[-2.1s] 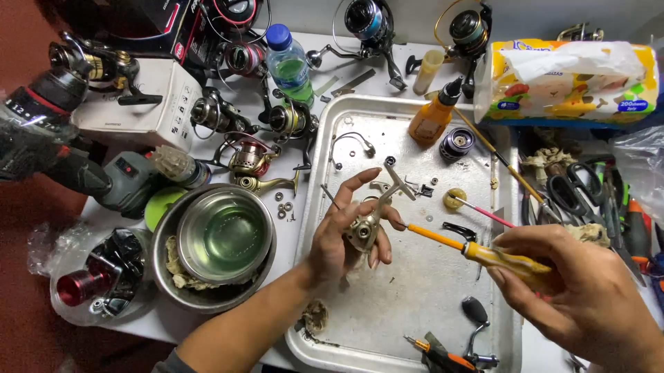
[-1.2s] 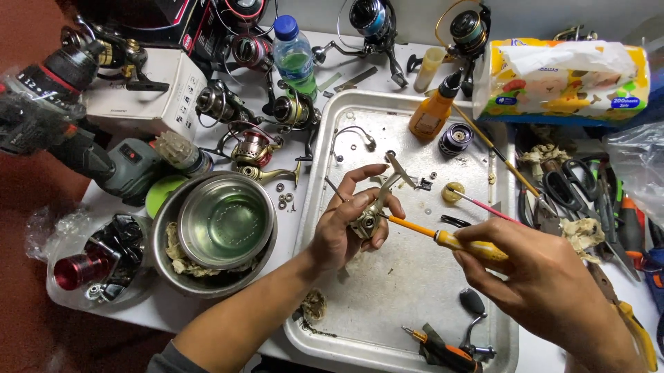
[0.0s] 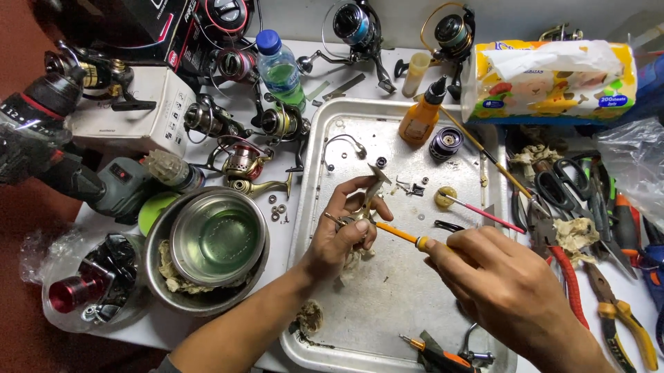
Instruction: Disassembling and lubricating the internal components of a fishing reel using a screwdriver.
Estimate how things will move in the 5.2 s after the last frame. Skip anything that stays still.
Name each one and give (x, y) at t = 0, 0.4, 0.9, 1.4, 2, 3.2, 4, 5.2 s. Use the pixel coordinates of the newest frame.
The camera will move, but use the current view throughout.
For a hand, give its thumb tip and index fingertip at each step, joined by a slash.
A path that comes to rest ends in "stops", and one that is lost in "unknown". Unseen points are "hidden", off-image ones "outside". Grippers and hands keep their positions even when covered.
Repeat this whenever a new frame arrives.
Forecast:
silver fishing reel body: (362, 220) (363, 225) (361, 227) (363, 230) (361, 231) (362, 232) (352, 222) (345, 227)
yellow screwdriver with orange shaft: (430, 246) (435, 248) (432, 247) (434, 247) (432, 252) (434, 246) (433, 234) (432, 228)
left hand: (367, 223)/(376, 183) (365, 226)/(378, 186) (362, 219)/(378, 186) (363, 207)/(381, 187) (365, 206)/(385, 198) (366, 206)/(387, 201) (377, 228)/(373, 189) (369, 232)/(356, 191)
right hand: (430, 262)/(430, 248) (470, 264)/(455, 246) (452, 264)/(449, 243) (468, 268)/(453, 234) (463, 269)/(455, 242) (460, 262)/(467, 228) (475, 244)/(462, 219) (494, 231)/(457, 212)

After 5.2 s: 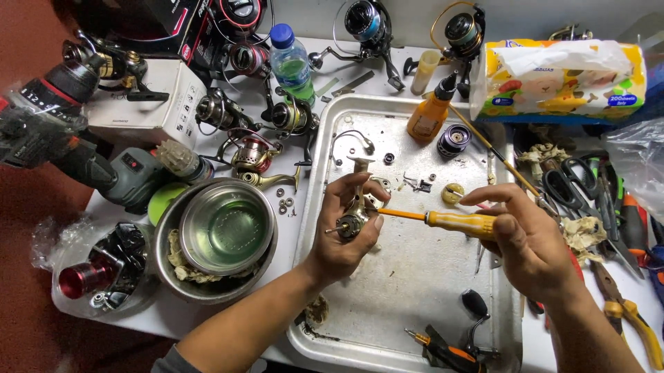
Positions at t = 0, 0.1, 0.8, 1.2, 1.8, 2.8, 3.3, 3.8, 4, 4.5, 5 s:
silver fishing reel body: (355, 217) (354, 216) (355, 216) (354, 214) (356, 214) (356, 212) (356, 211) (370, 223) (389, 243) stops
yellow screwdriver with orange shaft: (441, 220) (440, 219) (442, 219) (441, 219) (440, 226) (440, 220) (446, 219) (459, 219) (449, 227) (433, 236) (432, 245)
left hand: (378, 223)/(367, 181) (375, 221)/(367, 179) (377, 221)/(369, 180) (373, 229)/(369, 179) (371, 229)/(368, 178) (369, 230)/(368, 177) (369, 230)/(377, 193) (387, 242)/(388, 177) (404, 269)/(407, 193) (405, 268)/(413, 199) (400, 269)/(405, 198)
right hand: (504, 221)/(465, 205) (477, 229)/(476, 199) (489, 213)/(472, 192) (488, 218)/(475, 187) (463, 249)/(472, 192) (484, 243)/(470, 195) (479, 239)/(474, 229) (460, 243)/(438, 213) (412, 234)/(411, 222) (402, 239)/(403, 234) (403, 239)/(401, 226)

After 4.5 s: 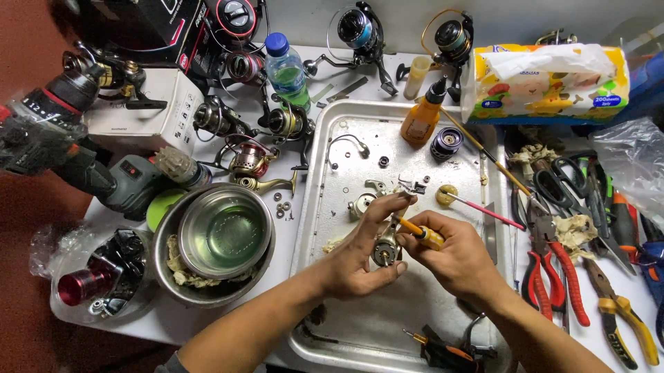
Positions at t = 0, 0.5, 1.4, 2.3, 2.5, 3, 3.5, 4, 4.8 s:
silver fishing reel body: (386, 246) (382, 244) (388, 248) (372, 220) (352, 209) (346, 207) (317, 217) (273, 215) (293, 216)
yellow screwdriver with orange shaft: (427, 236) (425, 244) (427, 235) (430, 223) (425, 227) (433, 221) (419, 241) (414, 244) (403, 268)
left hand: (400, 267)/(406, 199) (395, 268)/(398, 199) (406, 274)/(399, 189) (385, 239)/(375, 174) (348, 201)/(352, 168) (341, 201)/(347, 170) (308, 221)/(319, 184) (260, 220)/(269, 182) (285, 218)/(293, 184)
right hand: (397, 239)/(397, 235) (397, 239)/(396, 227) (400, 240)/(399, 242) (413, 236)/(409, 226) (419, 241)/(413, 230) (426, 236)/(421, 231) (420, 259)/(420, 245) (410, 255)/(414, 235) (409, 282)/(394, 270)

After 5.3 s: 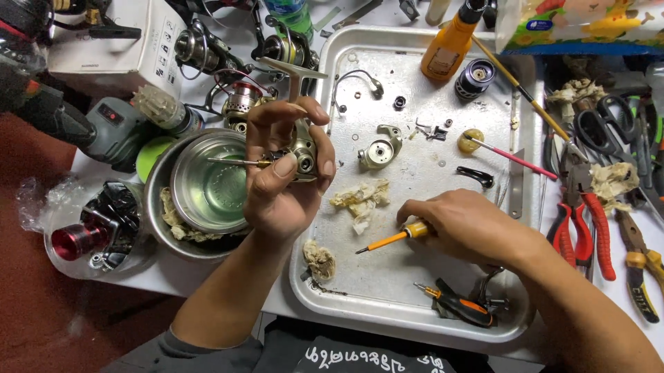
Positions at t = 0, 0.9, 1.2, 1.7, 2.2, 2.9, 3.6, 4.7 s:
silver fishing reel body: (299, 157) (266, 159) (208, 155) (167, 163) (185, 158) (332, 172) (341, 172) (349, 171)
yellow screwdriver with orange shaft: (417, 230) (409, 212) (348, 174) (322, 186) (324, 186) (436, 209) (421, 209) (411, 199)
left hand: (289, 163)/(295, 117) (259, 163)/(260, 117) (203, 161)/(181, 115) (154, 173)/(122, 123) (169, 166)/(148, 116) (310, 153)/(336, 128) (340, 160)/(354, 140) (350, 147)/(364, 156)
right hand: (427, 241)/(405, 225) (414, 220)/(398, 206) (359, 170)/(343, 168) (319, 173)/(338, 178) (325, 170)/(341, 176) (447, 230)/(440, 199) (428, 229)/(424, 203) (453, 191)/(438, 171)

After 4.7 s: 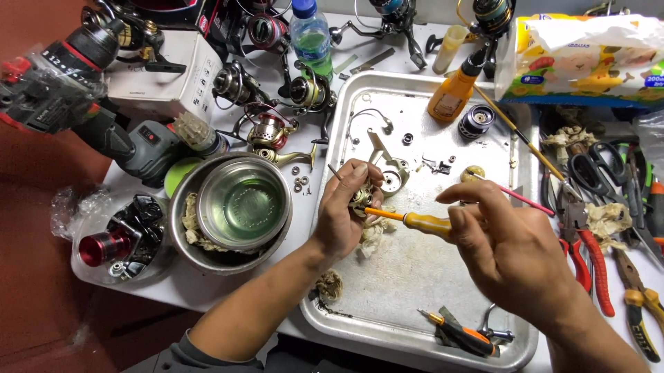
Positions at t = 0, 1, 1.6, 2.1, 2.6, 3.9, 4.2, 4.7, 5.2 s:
yellow screwdriver with orange shaft: (419, 222) (416, 216) (429, 205) (437, 206) (440, 206) (442, 204) (443, 202) (445, 200) (497, 144)
left hand: (365, 173)/(376, 183) (359, 168)/(370, 178) (358, 170)/(371, 175) (354, 168)/(376, 175) (349, 166)/(375, 170) (341, 165)/(376, 169) (338, 164)/(374, 171) (340, 161)/(377, 173) (365, 184)/(377, 168)
right hand: (456, 215)/(443, 198) (444, 228)/(455, 199) (460, 217)/(465, 184) (488, 193)/(463, 186) (480, 188)/(463, 175) (481, 191)/(469, 170) (472, 210)/(472, 162) (472, 212)/(473, 209) (494, 193)/(490, 152)

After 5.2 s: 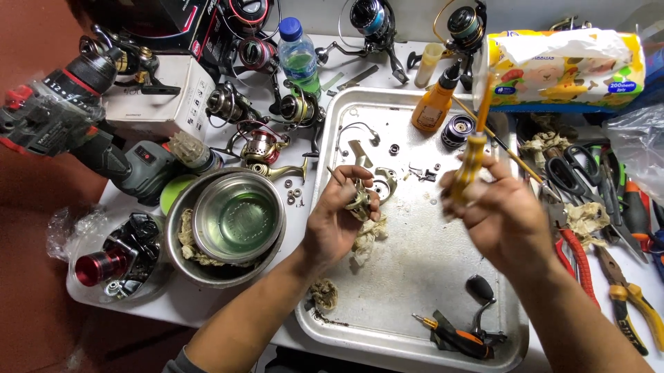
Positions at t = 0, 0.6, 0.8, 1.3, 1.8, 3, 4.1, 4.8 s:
silver fishing reel body: (359, 199) (377, 205) (378, 203) (361, 201) (345, 196) (344, 196) (350, 200) (351, 200)
yellow screwdriver with orange shaft: (474, 150) (424, 222) (423, 225) (433, 197) (424, 224) (409, 230) stops
left hand: (354, 192)/(365, 177) (381, 218)/(386, 181) (383, 215)/(389, 182) (353, 181)/(366, 169) (342, 178)/(349, 174) (354, 197)/(362, 184) (356, 192)/(364, 178) (355, 192)/(365, 177)
right hand: (474, 196)/(469, 158) (398, 222)/(396, 215) (399, 223)/(396, 214) (440, 223)/(436, 190) (435, 238)/(429, 224) (415, 245)/(408, 226) (427, 232)/(433, 209) (437, 240)/(429, 219)

